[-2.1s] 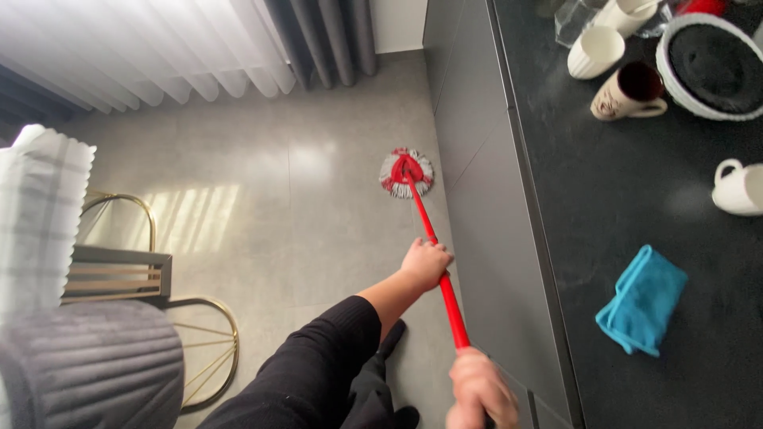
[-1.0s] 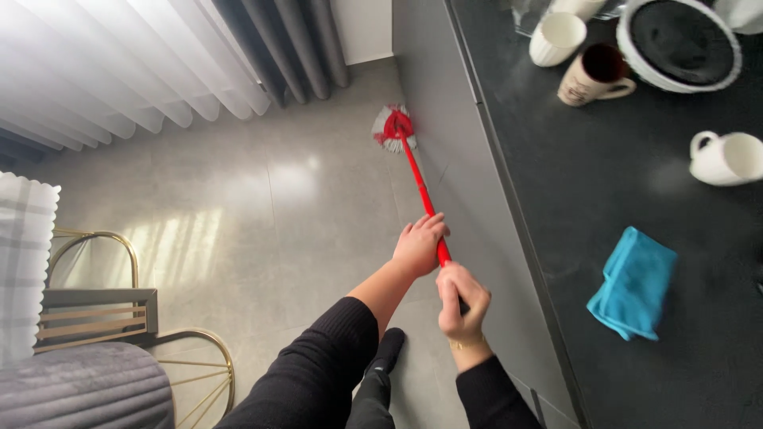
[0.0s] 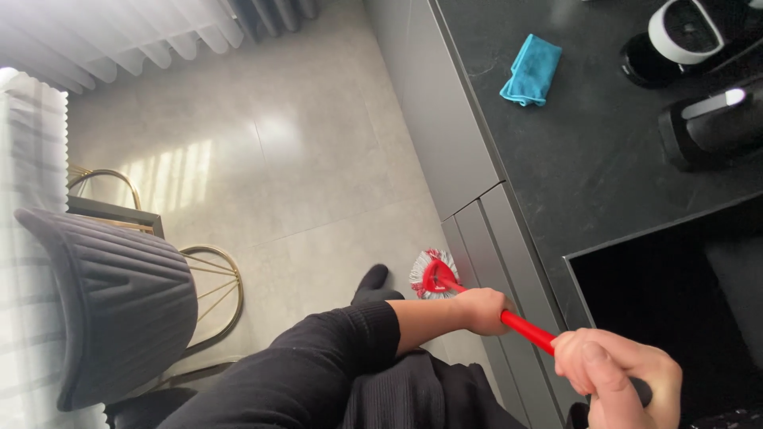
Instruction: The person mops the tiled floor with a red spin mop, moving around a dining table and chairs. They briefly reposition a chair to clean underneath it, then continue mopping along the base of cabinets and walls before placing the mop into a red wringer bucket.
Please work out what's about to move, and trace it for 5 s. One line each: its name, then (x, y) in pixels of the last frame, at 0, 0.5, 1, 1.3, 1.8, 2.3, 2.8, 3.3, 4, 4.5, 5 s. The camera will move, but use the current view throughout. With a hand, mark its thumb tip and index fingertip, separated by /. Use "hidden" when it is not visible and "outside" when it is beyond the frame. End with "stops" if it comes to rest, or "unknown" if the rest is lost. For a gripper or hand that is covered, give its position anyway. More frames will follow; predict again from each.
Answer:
red spin mop: (459, 288) (400, 169) (364, 102) (368, 127) (418, 290) outside (339, 306) (276, 222) (348, 377) outside outside
left hand: (505, 323)/(500, 325) (448, 227)/(446, 230) (389, 158)/(392, 147) (387, 185)/(394, 170) (448, 314)/(449, 309) outside (409, 324)/(399, 326) (329, 248)/(324, 244) (395, 372)/(400, 365) outside outside
right hand: (584, 343)/(597, 394) (487, 199)/(495, 240) (379, 136)/(385, 161) (380, 179)/(385, 197) outside outside outside (296, 288)/(308, 302) outside outside outside

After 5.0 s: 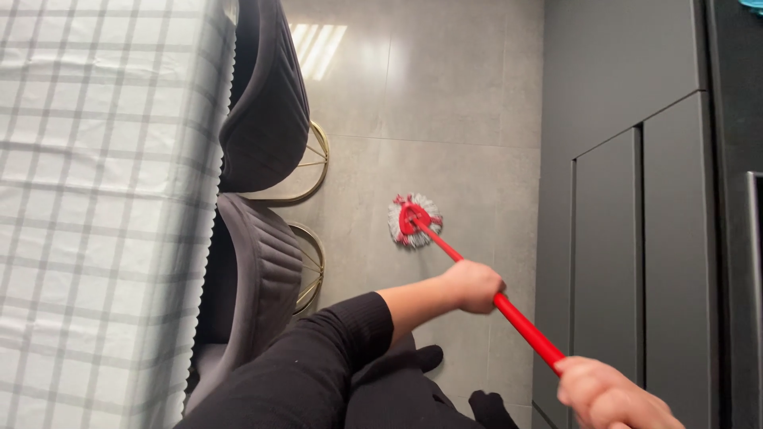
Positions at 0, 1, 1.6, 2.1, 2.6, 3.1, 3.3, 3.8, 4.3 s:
red spin mop: (453, 254) (398, 196) outside outside (359, 273) (352, 285) (357, 339) outside outside
left hand: (490, 302)/(491, 301) (413, 241)/(420, 226) outside outside (400, 286)/(392, 284) (369, 303)/(376, 293) (380, 349)/(384, 342) outside outside
right hand: (589, 417)/(575, 424) (415, 271)/(414, 288) outside outside (391, 423)/outside (362, 427)/outside outside outside outside

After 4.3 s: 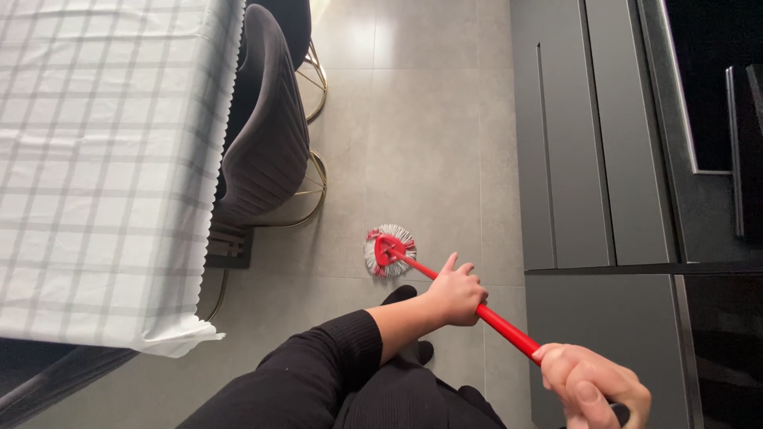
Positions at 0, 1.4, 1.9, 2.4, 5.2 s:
red spin mop: (428, 273) (419, 146) (466, 288) (480, 334) (560, 245)
left hand: (476, 305)/(473, 308) (428, 195)/(434, 188) (484, 321)/(484, 317) (521, 382)/(507, 383) (582, 296)/(577, 297)
right hand: (580, 380)/(569, 409) (437, 185)/(432, 205) (561, 421)/outside outside (646, 400)/(636, 405)

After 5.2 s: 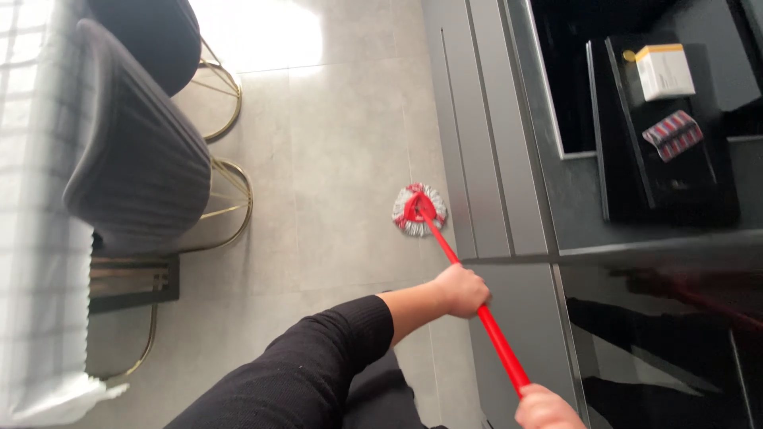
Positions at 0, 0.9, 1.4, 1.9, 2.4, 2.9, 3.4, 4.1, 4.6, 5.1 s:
red spin mop: (451, 255) (440, 116) (459, 257) (473, 416) (418, 370) (249, 306) (159, 305) (261, 409) outside outside
left hand: (477, 306)/(474, 307) (440, 178)/(452, 155) (464, 296)/(475, 284) outside outside (337, 326)/(331, 334) (234, 313)/(223, 326) (340, 391)/(332, 395) outside outside
right hand: (530, 416)/(525, 419) (446, 160)/(439, 177) (497, 372)/(482, 380) outside outside outside (155, 395)/(183, 399) outside outside outside

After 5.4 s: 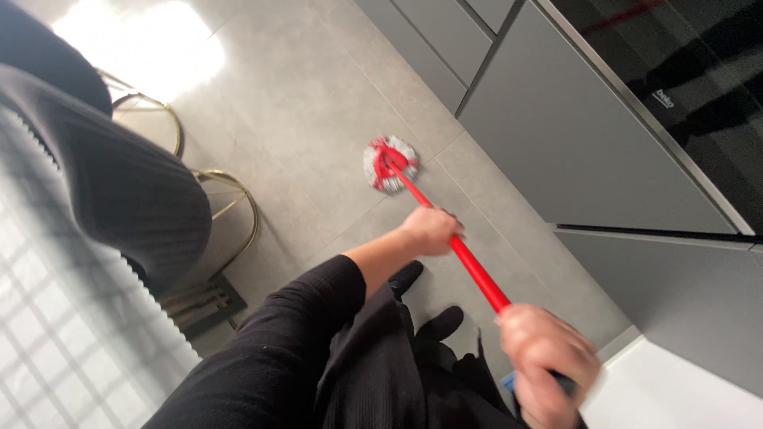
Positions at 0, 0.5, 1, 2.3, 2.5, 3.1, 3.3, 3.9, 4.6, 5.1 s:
red spin mop: (423, 201) (415, 136) (530, 251) outside outside (499, 329) (478, 317) outside outside outside
blue dustpan and gray broom set: (510, 383) (510, 383) (510, 383) (510, 383) (510, 383) (510, 383) (510, 383) (510, 383) (510, 383) outside
left hand: (456, 239)/(451, 241) (424, 181)/(419, 167) (510, 267)/(502, 264) outside outside (470, 315)/(455, 314) (454, 301)/(443, 299) outside outside outside
right hand: (516, 352)/(523, 369) (442, 223)/(440, 239) outside outside outside outside outside outside outside outside

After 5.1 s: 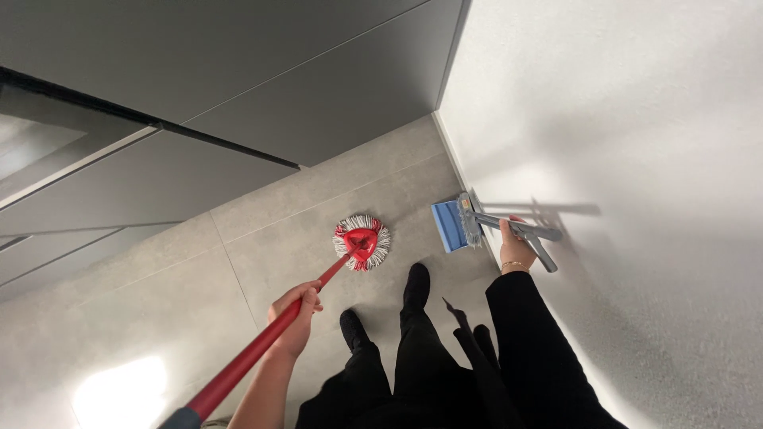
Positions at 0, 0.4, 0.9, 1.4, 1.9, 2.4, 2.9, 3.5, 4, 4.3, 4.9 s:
red spin mop: (316, 287) (312, 293) (310, 288) (313, 286) (314, 287) (318, 282) (388, 296) (480, 282) (463, 329) (378, 396) outside
blue dustpan and gray broom set: (476, 219) (454, 197) (432, 147) (429, 135) stops
left hand: (312, 291)/(320, 286) (312, 298)/(322, 312) (310, 301)/(318, 317) (311, 305)/(321, 322) (315, 307)/(324, 320) (320, 299)/(329, 292) (406, 270)/(403, 277) (534, 292)/(532, 303) (524, 341)/(513, 350) (456, 371)/(451, 383) (283, 408)/(287, 408)
right hand: (502, 220)/(508, 218) (482, 183)/(483, 180) (454, 124)/(455, 119) (443, 108)/(454, 107) (444, 97)/(448, 98) (427, 143)/(434, 135) (444, 409)/(416, 362) outside outside outside outside

